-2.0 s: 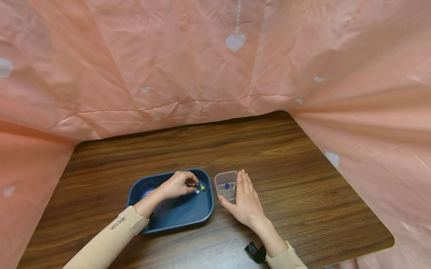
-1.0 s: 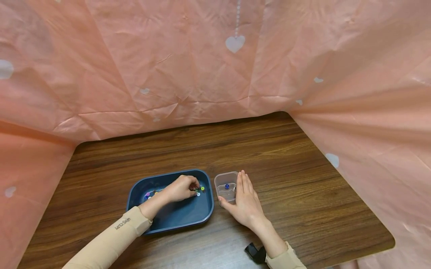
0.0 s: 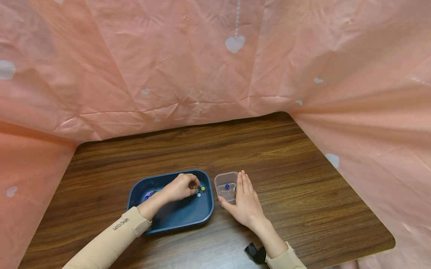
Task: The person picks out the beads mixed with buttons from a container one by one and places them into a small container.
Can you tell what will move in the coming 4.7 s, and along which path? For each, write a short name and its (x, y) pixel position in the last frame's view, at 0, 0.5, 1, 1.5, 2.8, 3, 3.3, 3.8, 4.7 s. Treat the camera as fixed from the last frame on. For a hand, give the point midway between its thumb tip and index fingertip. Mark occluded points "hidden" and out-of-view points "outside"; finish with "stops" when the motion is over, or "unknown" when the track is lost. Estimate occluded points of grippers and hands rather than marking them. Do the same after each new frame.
green glass bead: (198, 189) (199, 185) (199, 183) (201, 181) (212, 177) (214, 178) (216, 177) (220, 176) (225, 175)
left hand: (202, 189) (202, 187) (203, 184) (207, 181) (218, 178) (220, 178) (221, 178) (226, 177) (230, 176)

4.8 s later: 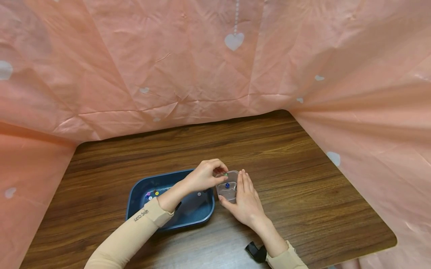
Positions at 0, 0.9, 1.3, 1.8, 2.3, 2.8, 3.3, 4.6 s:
green glass bead: (226, 175) (220, 194) hidden hidden hidden hidden hidden hidden
left hand: (232, 175) (230, 175) (228, 176) (224, 175) (219, 174) (215, 175) (213, 177) (205, 178)

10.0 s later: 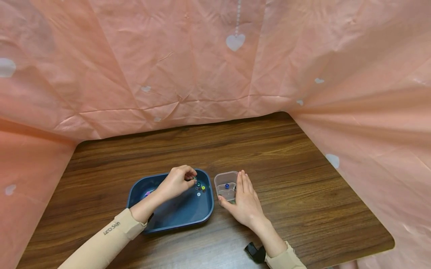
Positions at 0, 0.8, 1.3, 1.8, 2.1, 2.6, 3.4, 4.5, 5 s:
blue glass bead: (195, 179) (198, 175) (203, 175) (208, 174) (212, 173) (215, 173) (226, 175) (230, 185) (230, 185)
left hand: (200, 179) (204, 175) (208, 176) (214, 174) (218, 174) (221, 174) (232, 176) (233, 175) (229, 173)

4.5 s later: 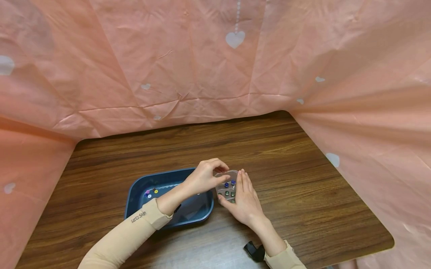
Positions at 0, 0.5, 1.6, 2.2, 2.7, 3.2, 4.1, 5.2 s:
left hand: (233, 173) (228, 172) (217, 172) (213, 174) (209, 174) (205, 174) (203, 179) (204, 184)

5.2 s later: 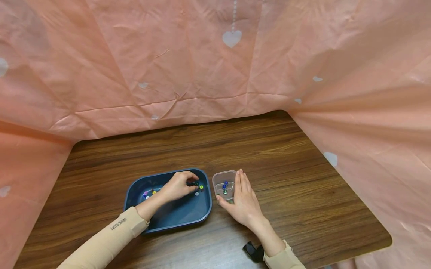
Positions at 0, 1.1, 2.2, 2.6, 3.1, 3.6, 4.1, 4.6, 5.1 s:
green glass bead: (197, 186) (197, 185) (197, 184) (195, 182) (194, 176) (194, 172) (200, 169) (206, 168) (210, 168)
left hand: (202, 184) (202, 185) (202, 185) (200, 182) (199, 178) (201, 173) (206, 170) (211, 170) (216, 169)

